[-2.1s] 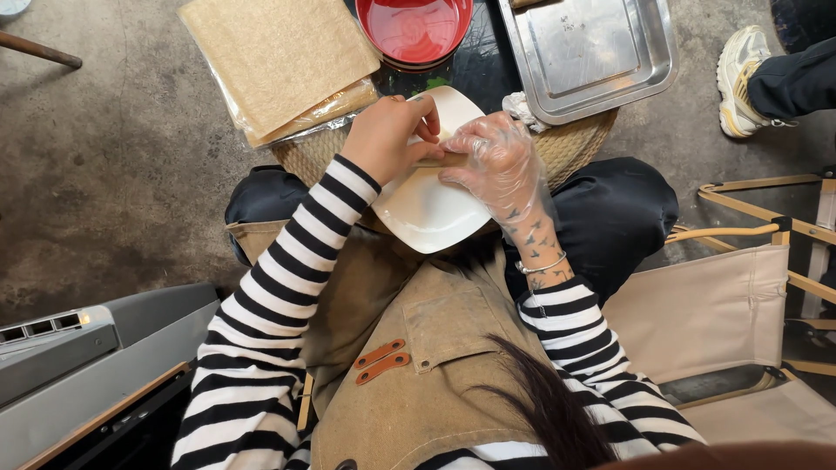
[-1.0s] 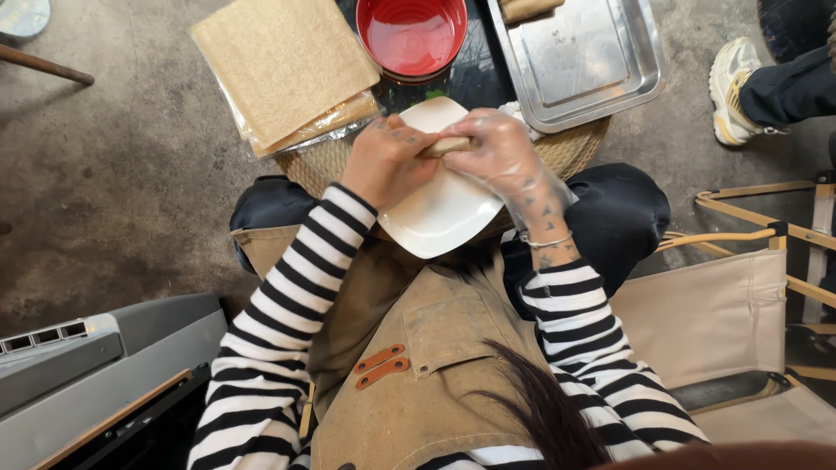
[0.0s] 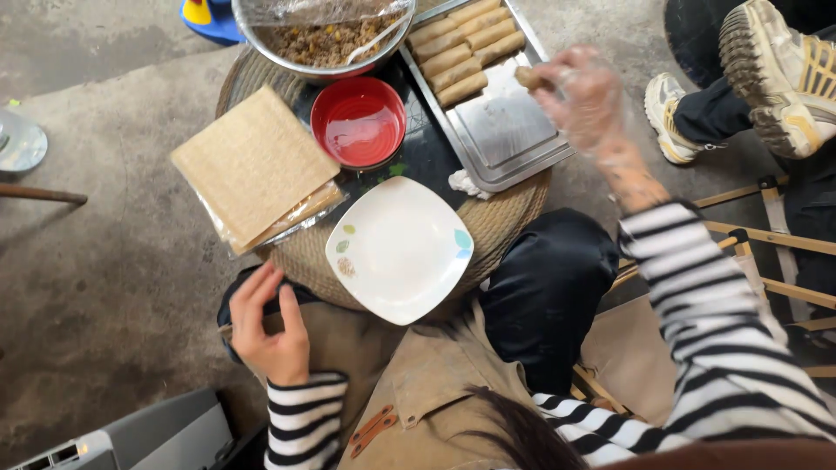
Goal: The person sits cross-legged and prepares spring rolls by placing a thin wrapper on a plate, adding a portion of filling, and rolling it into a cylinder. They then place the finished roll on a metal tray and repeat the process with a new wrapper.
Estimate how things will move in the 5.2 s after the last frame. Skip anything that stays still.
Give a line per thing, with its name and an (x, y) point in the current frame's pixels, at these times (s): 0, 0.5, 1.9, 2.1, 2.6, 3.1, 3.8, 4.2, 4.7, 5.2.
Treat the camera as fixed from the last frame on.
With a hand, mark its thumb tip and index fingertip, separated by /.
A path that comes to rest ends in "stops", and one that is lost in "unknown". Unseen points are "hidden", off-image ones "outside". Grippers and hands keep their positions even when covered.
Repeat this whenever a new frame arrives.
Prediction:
rolled spring roll: (533, 80) (504, 63) stops
thin spring roll wrapper: hidden hidden hidden hidden hidden hidden hidden (184, 167) (36, 290) (330, 226)
thin spring roll wrapper: (255, 166) (255, 166) (255, 166) (255, 166) (252, 152) (250, 153) (245, 153) (176, 162) (33, 288) (325, 226)
left hand: (281, 284)/(278, 273) (296, 273)/(306, 265) (305, 192)/(299, 189) (302, 191)/(299, 191) (300, 192)/(297, 193) (283, 181)/(277, 186) (289, 164)/(283, 166) (165, 199)/(188, 199) outside/(25, 323) (355, 265)/(360, 244)
right hand: (533, 87)/(537, 73) (512, 54)/(504, 57) (371, 148)/(370, 148) (381, 154)/(376, 154) (382, 158)/(378, 155) (381, 162)/(375, 161) (327, 217)/(301, 187) (326, 211)/(289, 180) (323, 212)/(291, 180) (392, 260)/(377, 250)

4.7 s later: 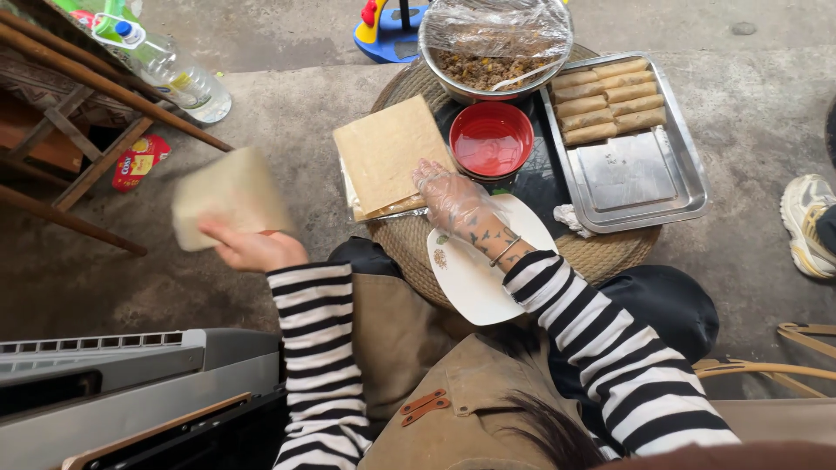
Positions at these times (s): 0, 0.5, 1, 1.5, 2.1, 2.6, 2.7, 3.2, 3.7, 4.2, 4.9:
thin spring roll wrapper: (230, 198) (447, 217) (451, 239) (467, 244) (577, 239) (502, 255) (496, 252) (492, 255) (507, 274) (506, 233) (500, 259)
thin spring roll wrapper: (230, 196) (448, 213) (458, 234) (391, 228) (324, 150) (391, 160) stops
left hand: (200, 214)/(211, 221) (462, 254)/(474, 235) (474, 285)/(468, 248) (340, 222)/(360, 211) (362, 154)/(361, 132) (481, 251)/(490, 239) (470, 250)/(478, 240) (454, 249)/(459, 247) (493, 268)/(501, 270) (451, 238)/(472, 237) (520, 194)/(525, 164)
right hand: (432, 210)/(414, 176) (487, 264)/(475, 252) (478, 272)/(478, 268) (527, 271)/(525, 271) (623, 271)/(622, 276) (590, 240)/(576, 248) (587, 219)/(568, 228) (555, 250)/(559, 239) (517, 271)/(524, 232) (570, 243)/(583, 239) (509, 302)/(506, 292)

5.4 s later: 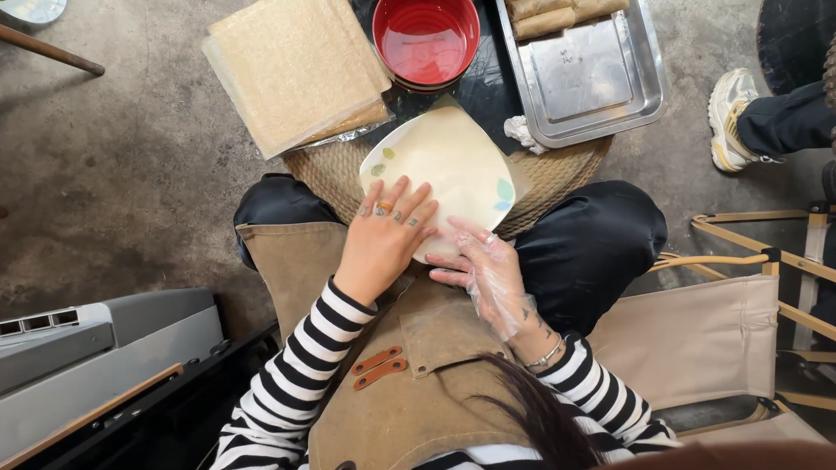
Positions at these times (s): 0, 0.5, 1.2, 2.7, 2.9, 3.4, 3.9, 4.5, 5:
thin spring roll wrapper: (444, 176) (438, 182) (437, 185) (446, 183) (445, 183) (425, 182) (433, 190) stops
left hand: (438, 227)/(436, 204) (418, 231)/(420, 207) (426, 229)/(423, 201) (436, 187)/(441, 170) (436, 193)/(450, 168) (491, 258)/(468, 212) (456, 141)/(417, 148) (351, 25)/outside (354, 24)/outside
right hand: (458, 233)/(450, 220) (485, 104)/(481, 95) (430, 37)/(409, 24) (437, 262)/(450, 216) (433, 291)/(416, 292) (421, 193)/(400, 166) outside outside outside

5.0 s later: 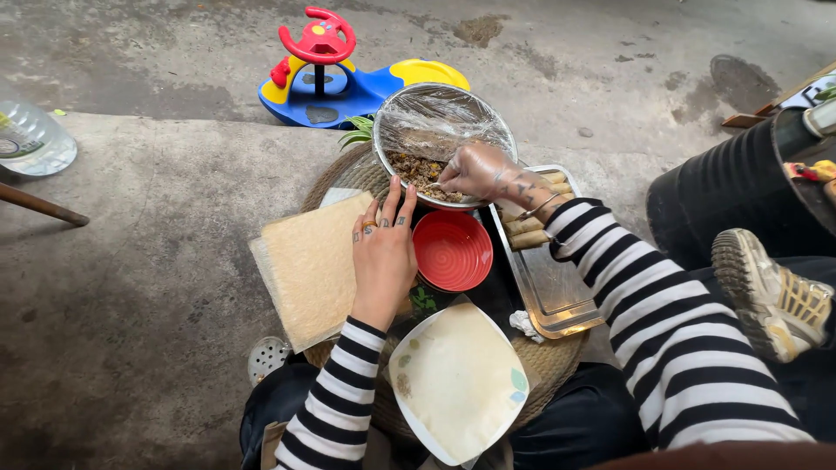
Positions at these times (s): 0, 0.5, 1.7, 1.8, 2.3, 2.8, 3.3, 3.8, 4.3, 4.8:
white plastic spoon: (444, 187) (444, 185) (455, 171) (461, 162) (505, 326) (483, 376) (478, 393) (520, 346) hidden hidden
portion of minced filling: hidden (435, 188) (441, 173) (448, 165) (490, 328) (472, 382) (465, 406) (473, 404) (473, 404) (470, 398)
left hand: (401, 238)/(412, 190) (401, 235)/(412, 188) (405, 232)/(414, 188) (404, 229)/(414, 186) (398, 226)/(405, 215) (384, 391)/(394, 378) (391, 399)/(400, 388) (432, 404)/(435, 376) (431, 396)/(433, 368) (429, 392)/(434, 365)
right hand: (442, 185)/(440, 182) (457, 186)/(454, 184) (464, 170)/(462, 170) (470, 162)/(469, 160) (513, 326)/(504, 319) (484, 373)/(490, 370) (478, 381)/(497, 391) (519, 357)/(520, 376) (475, 263)/(479, 261) (461, 428)/(467, 371)

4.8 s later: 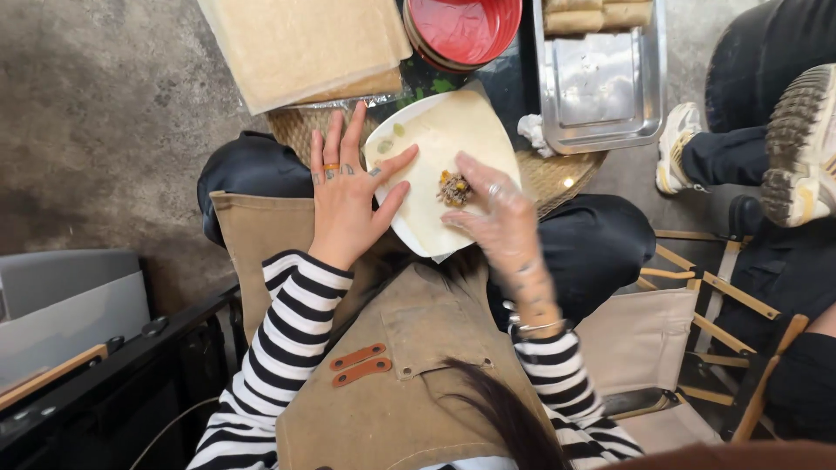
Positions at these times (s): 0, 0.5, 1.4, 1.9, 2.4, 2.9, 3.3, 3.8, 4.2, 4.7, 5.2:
portion of minced filling: (453, 189) (433, 197) (442, 190) (446, 188) (446, 187) (446, 188) (442, 187) (442, 187) (442, 187) (442, 186) (432, 187)
left hand: (409, 182)/(418, 151) (404, 177)/(419, 150) (440, 232)/(414, 140) (443, 233)/(415, 141) unknown
right hand: (437, 220)/(456, 161) (439, 210)/(425, 186) (422, 211)/(430, 168) (432, 217)/(443, 162) (443, 209)/(456, 179) (467, 192)/(482, 169) (469, 197)/(493, 155) (456, 190)/(468, 178) (466, 203)/(481, 162) (468, 199)/(493, 159) (431, 185)/(436, 178)

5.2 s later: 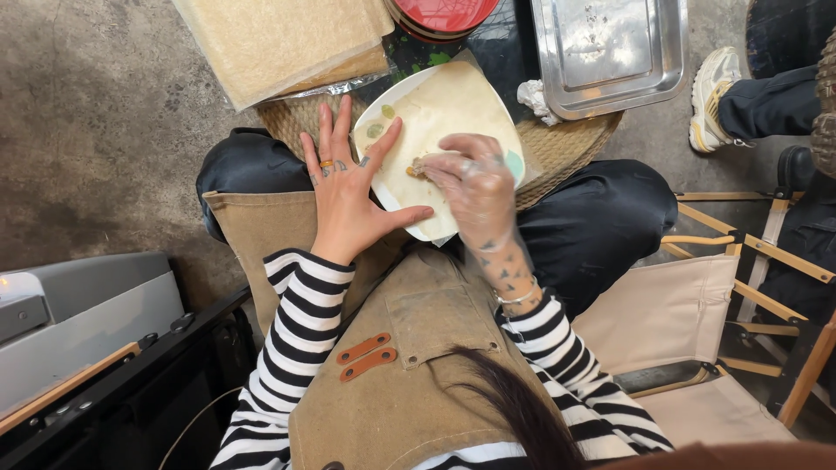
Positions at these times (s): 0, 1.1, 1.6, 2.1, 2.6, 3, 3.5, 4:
left hand: (440, 215)/(402, 122) (437, 215)/(401, 122) (439, 215)/(402, 121) (440, 215)/(402, 121) (440, 215)/(401, 123) (439, 215)/(401, 122) (438, 215)/(400, 122) (428, 197)/(390, 120)
right hand: (425, 167)/(428, 159) (411, 166)/(418, 148) (435, 169)/(447, 153) (434, 179)/(444, 150) (413, 183)/(429, 147) (399, 187)/(416, 144) (403, 167)/(405, 160) (476, 144)/(475, 135)

